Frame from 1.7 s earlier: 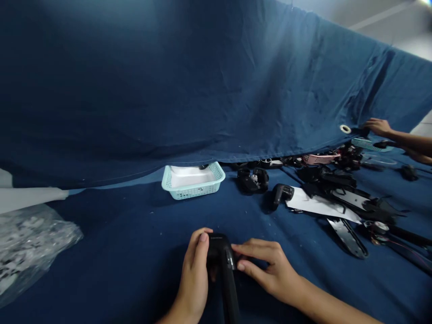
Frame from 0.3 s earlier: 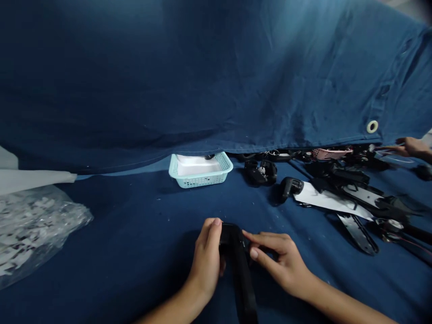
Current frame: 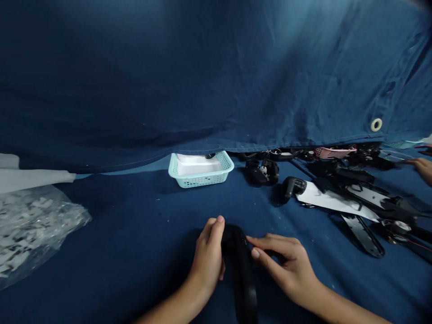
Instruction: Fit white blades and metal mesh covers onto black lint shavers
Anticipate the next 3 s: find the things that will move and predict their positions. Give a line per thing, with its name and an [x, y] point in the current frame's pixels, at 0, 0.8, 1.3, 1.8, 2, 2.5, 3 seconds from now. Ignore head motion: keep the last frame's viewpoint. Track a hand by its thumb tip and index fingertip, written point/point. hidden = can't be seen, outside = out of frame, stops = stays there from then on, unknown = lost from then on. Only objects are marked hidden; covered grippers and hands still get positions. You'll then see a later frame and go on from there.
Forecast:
black lint shaver with metal mesh cover: [241, 261] [243, 260] [245, 263] [244, 262] [245, 263] [243, 258] [250, 263]
left hand: [224, 216]/[226, 235] [223, 218]/[227, 234] [220, 238]/[222, 229] [218, 235]/[222, 228] [221, 234]/[223, 229] [221, 229]/[221, 223] [244, 243]/[239, 227]
right hand: [253, 251]/[242, 244] [256, 254]/[250, 254] [260, 313]/[245, 240] [251, 320]/[247, 259] [250, 316]/[247, 260] [258, 268]/[248, 221] [265, 261]/[248, 233]

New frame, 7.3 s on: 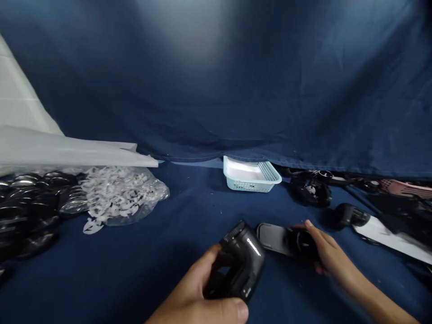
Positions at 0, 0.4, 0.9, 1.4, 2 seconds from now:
black lint shaver with metal mesh cover: hidden [235, 262] [239, 278] [240, 316] [247, 256]
black lint shaver with open head: [289, 241] [282, 238] [285, 247] [286, 249] [298, 246]
right hand: [303, 221]/[293, 230] [297, 235]/[293, 222] [288, 261]/[288, 233] [288, 262]/[286, 232] [299, 249]/[297, 225]

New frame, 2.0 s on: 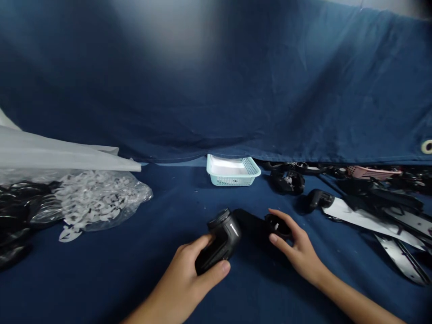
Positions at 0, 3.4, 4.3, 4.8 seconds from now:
black lint shaver with open head: [266, 229] [256, 268] hidden hidden
left hand: [230, 260]/[230, 239] [215, 250]/[219, 233] unknown
right hand: [270, 233]/[270, 212] [234, 181]/[223, 184] unknown

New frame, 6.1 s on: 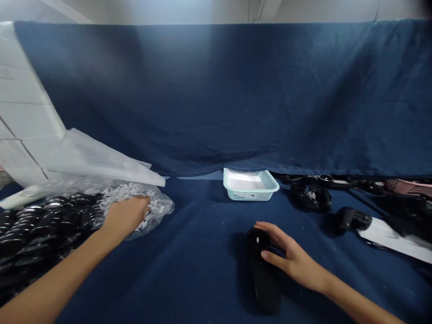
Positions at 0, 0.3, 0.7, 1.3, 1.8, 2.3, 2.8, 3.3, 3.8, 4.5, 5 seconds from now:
black lint shaver with open head: [263, 269] [260, 276] [248, 296] [248, 296] [248, 296] [248, 296] [248, 296] [248, 296] [250, 297] stops
white plastic blade: hidden [148, 211] [239, 242] [248, 248] [248, 267] stops
left hand: [151, 209]/[147, 205] [156, 206]/[152, 210] [239, 234]/[238, 240] [244, 243]/[249, 245] [237, 270]/[252, 277] [237, 275]/[251, 282] [234, 273]/[249, 282] [234, 274]/[248, 283] [232, 272]/[248, 283] [231, 275]/[252, 281] [239, 284]/[253, 281]
right hand: [263, 252]/[257, 226] [261, 263]/[253, 235] outside/[245, 255] [254, 244]/[250, 250] [264, 280]/[251, 278] [266, 283]/[252, 280] [262, 284]/[250, 281] [263, 286]/[248, 281] [264, 293]/[250, 283] [259, 290]/[247, 271] [261, 289]/[248, 272]

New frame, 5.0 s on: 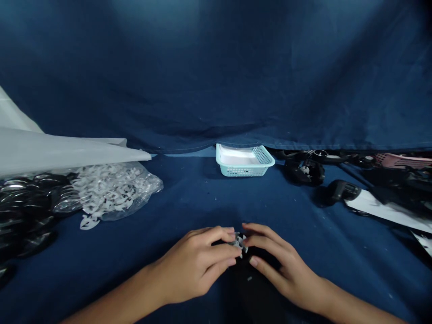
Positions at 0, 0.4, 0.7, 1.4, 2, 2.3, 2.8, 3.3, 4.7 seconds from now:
black lint shaver with open head: [246, 275] [243, 279] [239, 277] [239, 277] [247, 267] [274, 235] [287, 210] [281, 208] [281, 205]
white plastic blade: [240, 243] [239, 246] [241, 243] [240, 248] [251, 244] [270, 214] [286, 201] stops
left hand: [231, 260]/[246, 256] [233, 255]/[238, 258] [231, 252]/[238, 252] [235, 254]/[238, 250] [243, 275]/[236, 226] [275, 251]/[264, 214] [286, 223]/[271, 196] [280, 222]/[266, 197] [279, 222]/[265, 198]
right hand: [253, 261]/[241, 247] [253, 266]/[236, 251] [251, 270]/[235, 253] [251, 271]/[238, 251] [261, 261]/[262, 231] [285, 226]/[274, 207] [301, 218]/[283, 201] [306, 223]/[287, 206] [308, 222]/[296, 203]

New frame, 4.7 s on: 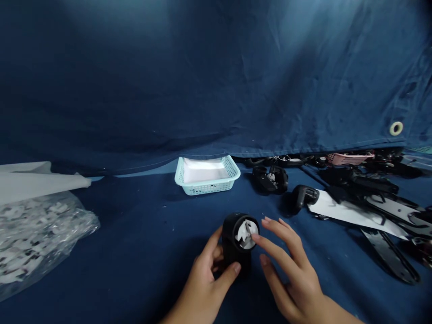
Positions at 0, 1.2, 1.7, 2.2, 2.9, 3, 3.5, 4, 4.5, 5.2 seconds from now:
black lint shaver with open head: [239, 244] [240, 244] [255, 256] [253, 258] [257, 265] [257, 265] [256, 263] stops
white plastic blade: [247, 234] [248, 236] [269, 271] [267, 274] [267, 284] [267, 284] [266, 282] stops
left hand: [241, 262]/[228, 226] [240, 260]/[228, 226] [244, 274]/[239, 235] [241, 277]/[238, 238] [240, 278]/[237, 240] [242, 278]/[239, 240] [243, 273]/[241, 237] [241, 277]/[236, 238] [241, 276]/[239, 237] [243, 277]/[242, 237]
right hand: [272, 257]/[254, 238] [274, 256]/[255, 241] [280, 293]/[255, 223] [267, 294]/[253, 233] outside/[255, 239] [273, 320]/[254, 238] outside/[252, 233] [276, 313]/[254, 237] [260, 309]/[254, 235] outside/[254, 234]

